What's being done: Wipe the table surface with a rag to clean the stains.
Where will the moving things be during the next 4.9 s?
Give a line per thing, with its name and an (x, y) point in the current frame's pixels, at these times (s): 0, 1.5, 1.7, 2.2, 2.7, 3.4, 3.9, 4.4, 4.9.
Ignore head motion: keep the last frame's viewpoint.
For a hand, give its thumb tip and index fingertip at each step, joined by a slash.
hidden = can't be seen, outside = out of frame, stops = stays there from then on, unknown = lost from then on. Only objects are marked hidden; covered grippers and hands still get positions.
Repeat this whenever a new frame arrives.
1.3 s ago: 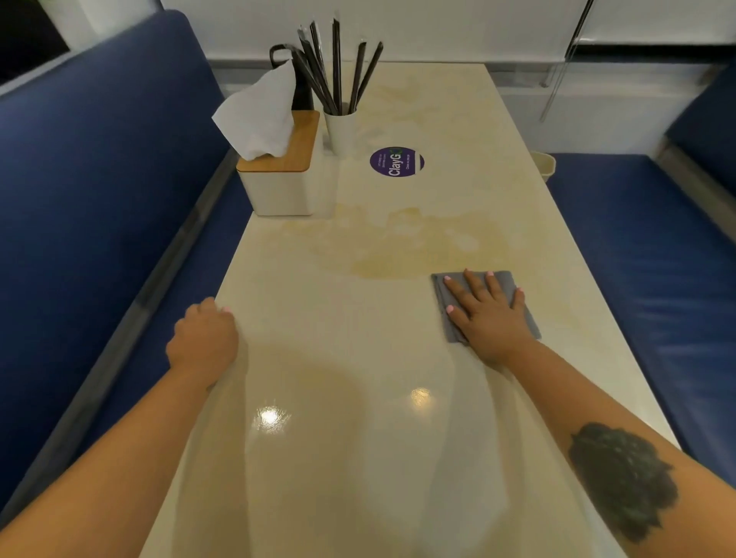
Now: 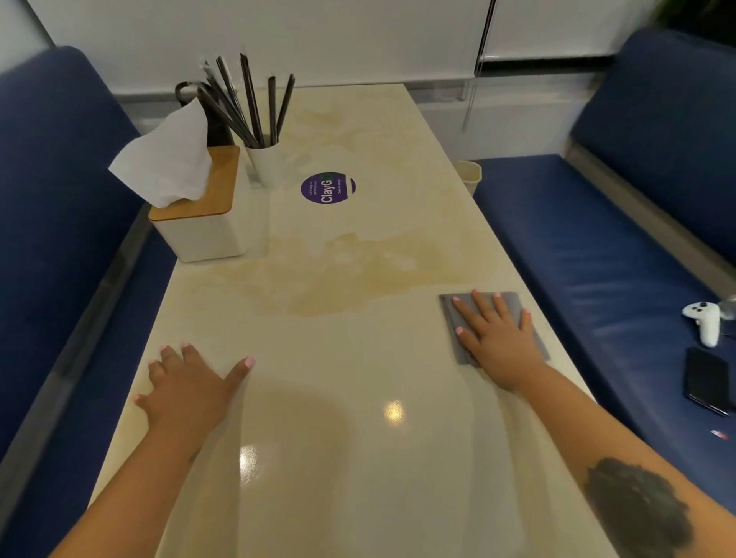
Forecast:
folded gray rag: (492, 328) (476, 329) (476, 327) (444, 303) (451, 296) (414, 259) (385, 267) (363, 281) (354, 285)
left hand: (248, 357)/(179, 344) (397, 317)/(388, 280) (494, 342)/(504, 311) (474, 311)/(478, 280) (482, 300)/(488, 274) (447, 257)/(442, 235) (416, 262)/(408, 239) (396, 273)/(387, 249) (387, 278)/(379, 254)
right hand: (464, 326)/(460, 293) (546, 301)/(546, 289) (542, 305)/(532, 309) stops

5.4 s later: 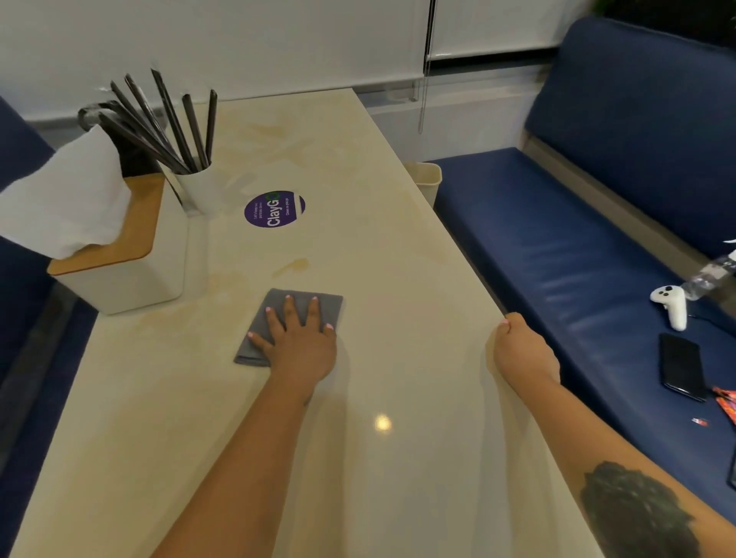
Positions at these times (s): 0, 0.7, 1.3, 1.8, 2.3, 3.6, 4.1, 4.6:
folded gray rag: (290, 328) (245, 331) (219, 365) (212, 358) (193, 355) (193, 349) (184, 336) (151, 359)
left hand: (324, 319)/(309, 292) (274, 321)/(258, 295) (250, 348)/(232, 321) (240, 340)/(224, 315) (220, 335)/(204, 311) (53, 412)/(56, 419) (53, 426)/(59, 419) (53, 408)/(88, 410)
right hand: (513, 323)/(509, 329) (513, 324)/(507, 334) (516, 324)/(513, 330) (514, 324)/(510, 331) (513, 325)/(509, 330) (139, 367)/(138, 331) (135, 354)/(131, 322) (95, 385)/(79, 355)

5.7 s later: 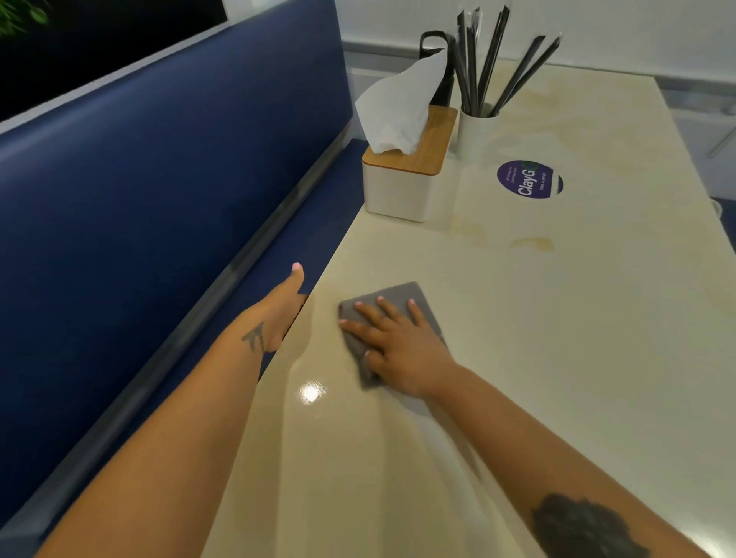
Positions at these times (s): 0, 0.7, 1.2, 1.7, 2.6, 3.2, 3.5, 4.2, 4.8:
folded gray rag: (391, 331) (407, 348) (483, 410) (543, 434) (568, 376) (543, 338) (598, 359) (630, 329) (585, 278)
left hand: (305, 265)/(333, 313) (357, 282)/(301, 280) (427, 306)/(385, 280) (549, 400)/(556, 360) (608, 382)/(586, 346) (577, 342)/(549, 311) (640, 360)/(604, 325) (571, 283)/(553, 275) (508, 287)/(501, 272)
right hand: (366, 346)/(344, 311) (370, 355)/(361, 318) (452, 420)/(434, 375) (524, 434)/(505, 376) (620, 333)/(618, 314) (633, 319)/(633, 301) (653, 311)/(649, 296) (634, 316)/(605, 300) (571, 300)/(544, 265)

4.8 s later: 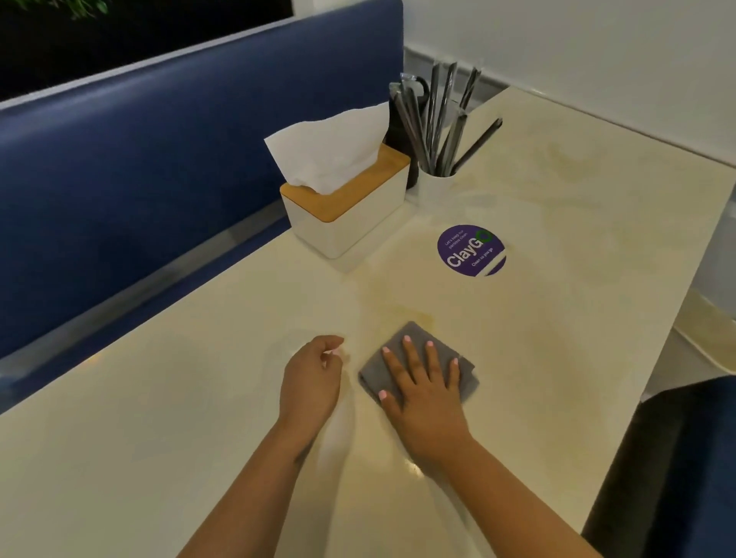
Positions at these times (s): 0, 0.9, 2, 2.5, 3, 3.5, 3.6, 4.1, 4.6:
folded gray rag: (419, 373) (407, 322) (375, 279) (392, 291) (406, 294) (439, 305) (430, 294) (458, 323) (504, 348)
left hand: (330, 351)/(340, 334) (264, 277)/(254, 257) (254, 277)/(238, 252) (280, 284)/(257, 260) (325, 295)/(310, 272) (347, 310)/(339, 283) (352, 311)/(343, 284) (372, 324)/(365, 295) (405, 331)/(399, 302)
right hand: (385, 387)/(393, 343) (385, 339)/(373, 312) (348, 289)/(343, 265) (368, 304)/(359, 278) (384, 310)/(372, 280) (414, 315)/(406, 284) (403, 303)/(397, 271) (428, 336)/(421, 302) (478, 361)/(464, 330)

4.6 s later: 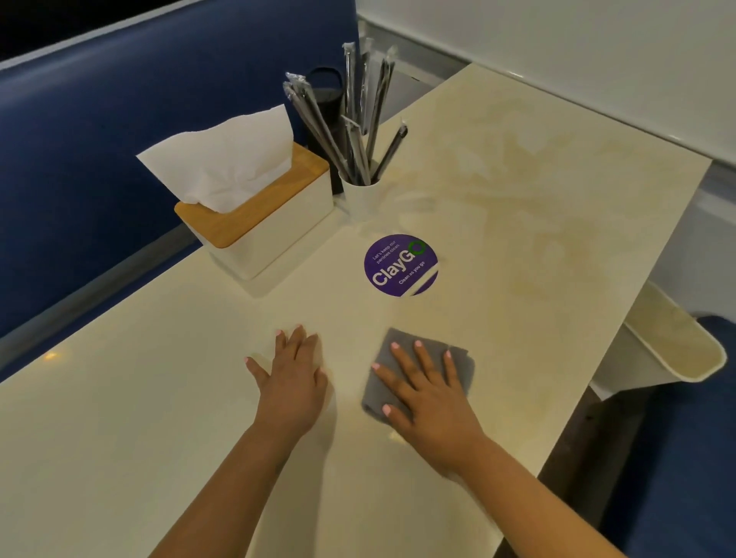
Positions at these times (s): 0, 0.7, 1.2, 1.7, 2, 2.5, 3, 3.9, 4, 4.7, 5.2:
folded gray rag: (416, 383) (484, 373) (488, 414) (482, 421) (514, 425) (462, 467) (452, 505) (517, 389) (546, 383) (537, 301) (542, 303)
left hand: (315, 364)/(313, 330) (355, 377)/(356, 338) (374, 390)/(376, 347) (380, 375)/(380, 336) (373, 397)/(378, 359) (367, 421)/(372, 381) (378, 422)/(385, 381) (432, 353)/(417, 318) (432, 344)/(414, 309) (464, 312)/(434, 269) (465, 316)/(431, 271)
right hand: (384, 400)/(378, 361) (446, 377)/(449, 334) (448, 417)/(451, 370) (448, 441)/(435, 393) (480, 437)/(460, 382) (418, 482)/(410, 424) (408, 526)/(402, 467) (479, 400)/(467, 357) (511, 395)/(497, 352) (502, 304)/(493, 274) (510, 310)/(498, 278)

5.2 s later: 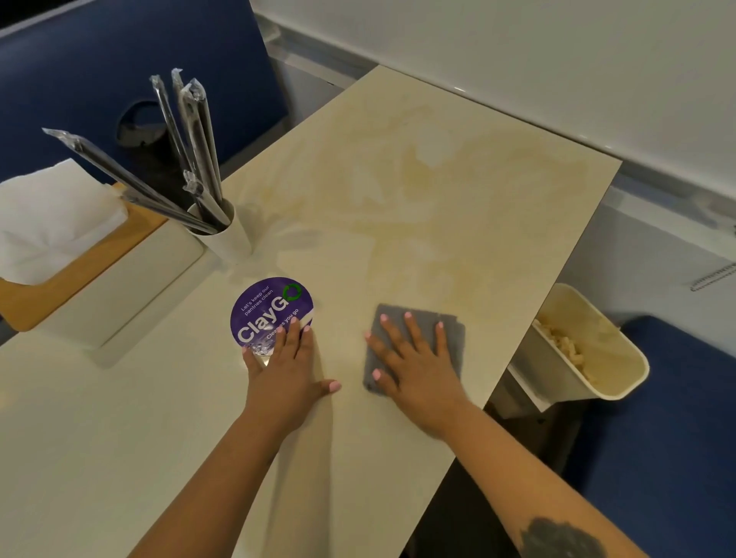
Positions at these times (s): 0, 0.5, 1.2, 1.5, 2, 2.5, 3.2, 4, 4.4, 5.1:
folded gray rag: (414, 354) (422, 371) (437, 352) (421, 356) (393, 309) (362, 274) (346, 247) (320, 227) (311, 221) (287, 204)
left hand: (338, 372)/(304, 320) (337, 373)/(304, 320) (336, 372)/(303, 320) (337, 374)/(301, 320) (315, 335)/(308, 319) (292, 300)/(288, 281) (302, 298)/(273, 268) (304, 297)/(272, 267) (298, 287)/(274, 260) (313, 254)/(290, 246)
right hand: (377, 366)/(370, 327) (386, 388)/(373, 348) (403, 362)/(404, 313) (387, 372)/(378, 330) (362, 320)/(356, 286) (329, 287)/(325, 255) (318, 261)/(310, 238) (289, 241)/(284, 215) (286, 230)/(275, 213) (269, 221)/(248, 213)

